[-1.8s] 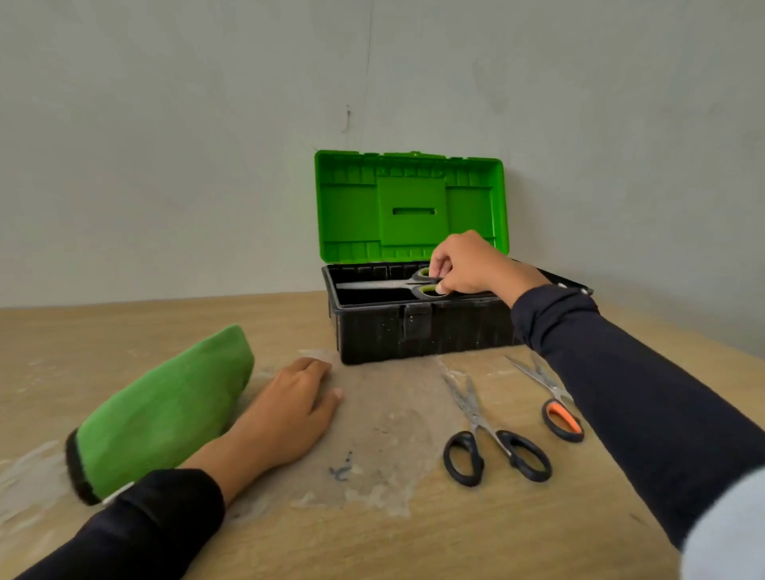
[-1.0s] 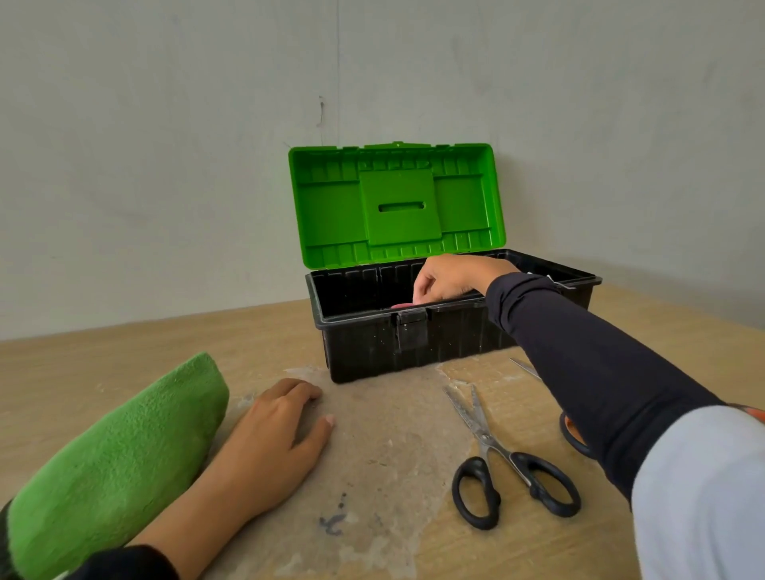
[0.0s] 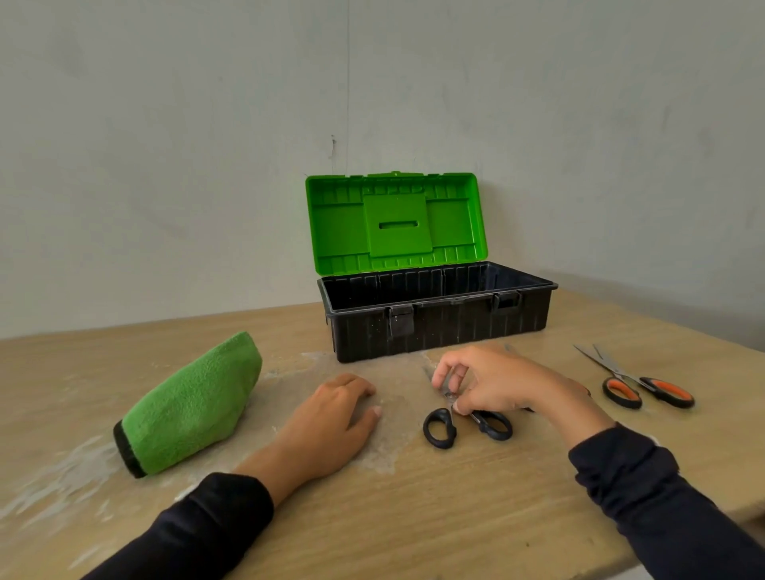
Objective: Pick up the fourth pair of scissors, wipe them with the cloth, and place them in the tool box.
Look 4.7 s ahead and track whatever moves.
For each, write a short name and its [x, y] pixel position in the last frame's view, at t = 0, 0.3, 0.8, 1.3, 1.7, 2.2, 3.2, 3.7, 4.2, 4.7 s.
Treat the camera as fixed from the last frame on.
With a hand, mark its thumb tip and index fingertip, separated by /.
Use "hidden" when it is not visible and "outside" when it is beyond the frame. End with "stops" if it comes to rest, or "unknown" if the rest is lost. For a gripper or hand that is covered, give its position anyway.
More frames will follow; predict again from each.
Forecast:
black-handled scissors: [457, 408] [424, 376] [392, 325] [356, 297] [328, 266] [318, 294] [292, 301] [284, 306] [291, 299] [274, 303]
green cloth: [194, 407] [194, 407] [194, 407] [194, 407] [194, 407] [205, 407] [218, 378] [221, 385] stops
left hand: [384, 399]/[383, 378] [388, 383]/[392, 382] [367, 368]/[369, 364] [309, 329]/[312, 326] [265, 306]/[270, 312] [230, 344]/[231, 344] [243, 313]/[244, 300] [256, 319]/[261, 308] [247, 312]/[251, 312] [254, 307]/[260, 307]
right hand: [453, 410]/[430, 385] [424, 379]/[425, 348] [387, 329]/[401, 319] [358, 292]/[362, 286] [317, 265]/[320, 269] [304, 290]/[308, 292] [278, 304]/[281, 295] [267, 311]/[268, 303] [280, 298]/[280, 295] [260, 304]/[260, 302]

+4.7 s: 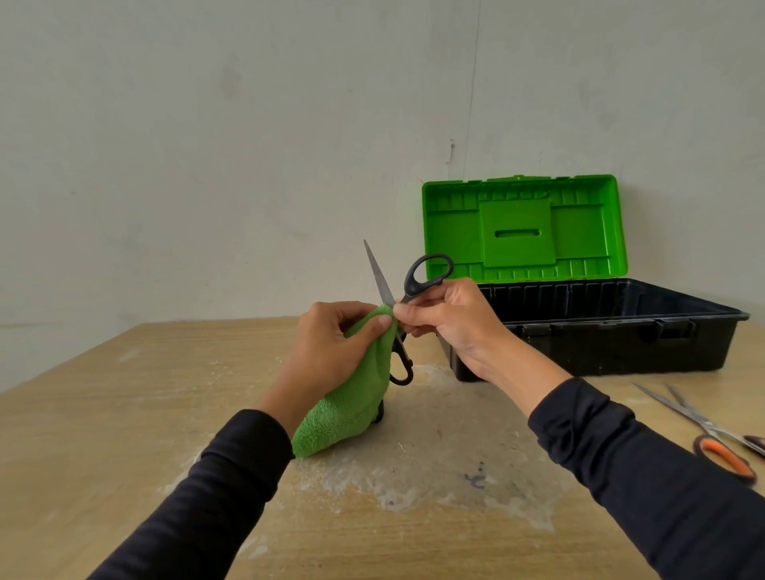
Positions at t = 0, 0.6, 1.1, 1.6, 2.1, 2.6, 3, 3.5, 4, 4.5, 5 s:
black-handled scissors: [396, 311] [397, 314] [406, 307] [399, 316] [417, 298] [417, 293] [449, 284] [424, 326] [408, 320] [414, 320] [408, 323]
green cloth: [349, 392] [354, 395] [344, 396] [354, 396] [349, 396] [349, 393] [346, 386] [360, 394] [365, 401] stops
left hand: [388, 315]/[394, 317] [397, 319]/[396, 316] [383, 321]/[382, 314] [394, 324]/[395, 317] [386, 322]/[386, 318] [378, 317]/[373, 311] [360, 307]/[353, 301] [394, 318]/[393, 310] [403, 328]/[404, 317] [397, 323]/[404, 318] [401, 331]/[407, 328]
right hand: [394, 314]/[394, 311] [393, 315]/[396, 315] [407, 303]/[410, 303] [397, 316]/[401, 315] [415, 294]/[415, 295] [418, 284]/[416, 292] [449, 272]/[446, 285] [416, 316]/[421, 323] [400, 323]/[405, 322] [404, 319]/[412, 318] [399, 330]/[408, 327]

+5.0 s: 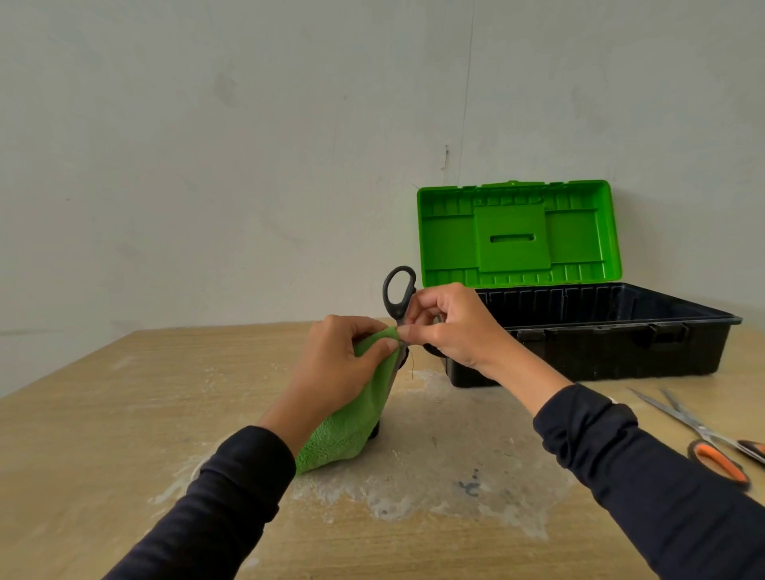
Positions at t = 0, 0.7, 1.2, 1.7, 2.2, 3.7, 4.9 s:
black-handled scissors: [402, 329] [411, 332] [442, 327] [426, 328] [413, 313] [393, 323] [445, 327]
green cloth: [354, 413] [358, 410] [343, 407] [342, 398] [337, 400] [345, 408] [345, 403]
left hand: [394, 337]/[401, 334] [401, 341]/[408, 334] [381, 331]/[386, 317] [364, 314]/[367, 312] [352, 310]/[362, 320] [386, 326]/[385, 329] [373, 320]/[373, 317]
right hand: [392, 336]/[402, 333] [401, 339]/[410, 337] [435, 319]/[441, 326] [435, 316]/[424, 327] [418, 319]/[414, 314] [386, 322]/[397, 321] [445, 319]/[452, 328]

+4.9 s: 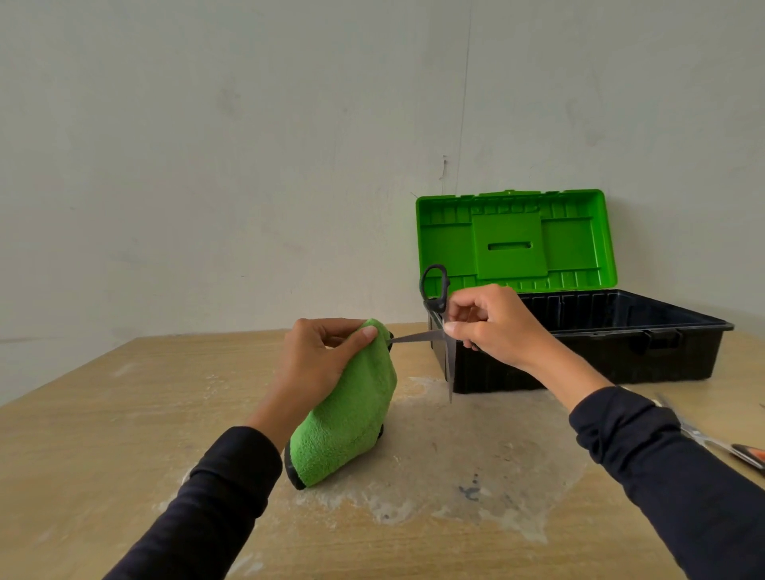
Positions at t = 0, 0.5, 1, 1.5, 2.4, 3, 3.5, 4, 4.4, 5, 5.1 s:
black-handled scissors: [445, 334] [413, 350] [408, 345] [406, 342] [453, 309] [413, 306] [417, 309] [395, 297] [380, 297] [435, 287] [487, 276]
green cloth: [347, 409] [351, 425] [351, 420] [355, 419] [339, 423] [362, 435] [361, 435] [355, 432] [359, 429] [321, 426] [321, 426]
left hand: [375, 327]/[375, 324] [396, 353]/[401, 349] [397, 347]/[395, 345] [403, 351]/[402, 343] [375, 351]/[369, 349] [409, 354]/[411, 353] [397, 350]/[398, 355] [387, 342]/[387, 345] [383, 331]/[381, 334] [402, 346]/[403, 339] [435, 374]/[441, 366]
right hand: [445, 326]/[451, 335] [409, 346]/[409, 345] [410, 342]/[412, 343] [404, 342]/[407, 342] [453, 303]/[453, 302] [415, 307]/[418, 304] [431, 294]/[453, 287] [423, 308]/[432, 303] [399, 334]/[405, 302] [451, 319]/[453, 310] [509, 307]/[509, 304]

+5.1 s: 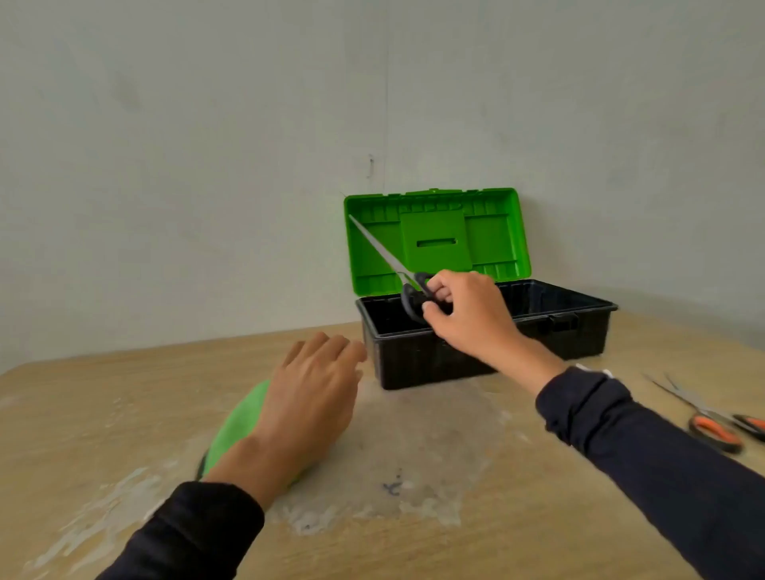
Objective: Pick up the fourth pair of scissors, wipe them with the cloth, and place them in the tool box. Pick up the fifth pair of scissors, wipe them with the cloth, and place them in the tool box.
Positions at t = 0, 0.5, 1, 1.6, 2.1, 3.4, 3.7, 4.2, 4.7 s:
black-handled scissors: [404, 274] [491, 305] [496, 320] [500, 319] hidden hidden hidden hidden hidden
orange and black handled scissors: [593, 408] [593, 408] [593, 408] [593, 408] [593, 408] [493, 366] [442, 315] [401, 291] [389, 287]
left hand: [356, 375]/[362, 367] [456, 401]/[461, 385] [457, 394]/[463, 384] [454, 399]/[465, 381] [474, 412]/[481, 397] [484, 391]/[486, 385] [431, 349]/[431, 341] [371, 314]/[370, 304] [365, 312]/[366, 304]
right hand: [426, 303]/[427, 300] [520, 297]/[507, 297] [525, 313]/[513, 315] [503, 283]/[500, 291] [558, 347]/[544, 355] [498, 374]/[490, 360] [444, 325]/[446, 312] [405, 290]/[412, 287] [381, 286]/[383, 293]

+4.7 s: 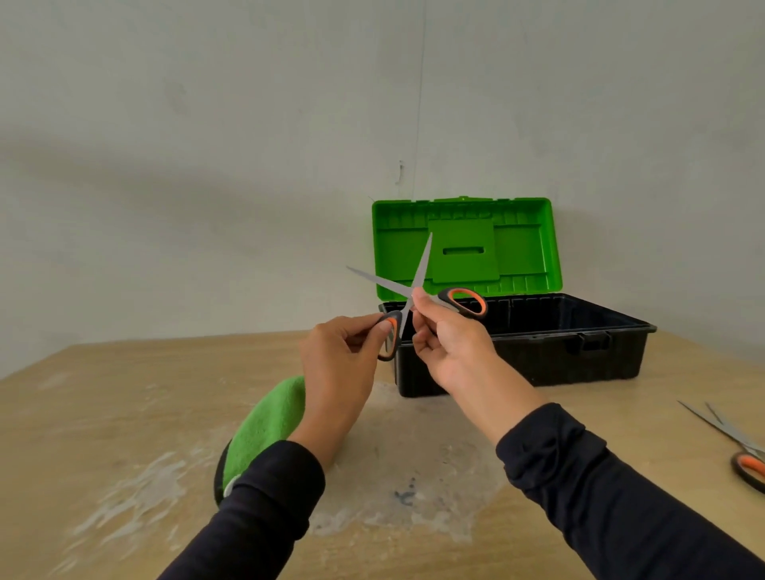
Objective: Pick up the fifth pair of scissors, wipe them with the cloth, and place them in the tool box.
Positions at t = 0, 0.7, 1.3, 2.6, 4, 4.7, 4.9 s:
orange and black handled scissors: [414, 295] [408, 325] [388, 333] [401, 311] [350, 353] [363, 342] [371, 336]
green cloth: [263, 428] [310, 423] [310, 426] [316, 420] [310, 430] stops
left hand: [388, 319]/[390, 311] [319, 361]/[328, 355] [331, 357]/[337, 346] [335, 358]/[332, 350] [346, 360]/[343, 358] [345, 358]/[341, 358] [340, 358]/[336, 358]
right hand: [406, 294]/[407, 300] [404, 315]/[406, 315] [384, 326]/[387, 322] [396, 304]/[402, 302] [344, 349]/[349, 349] [360, 335]/[363, 336] [369, 328]/[369, 329]

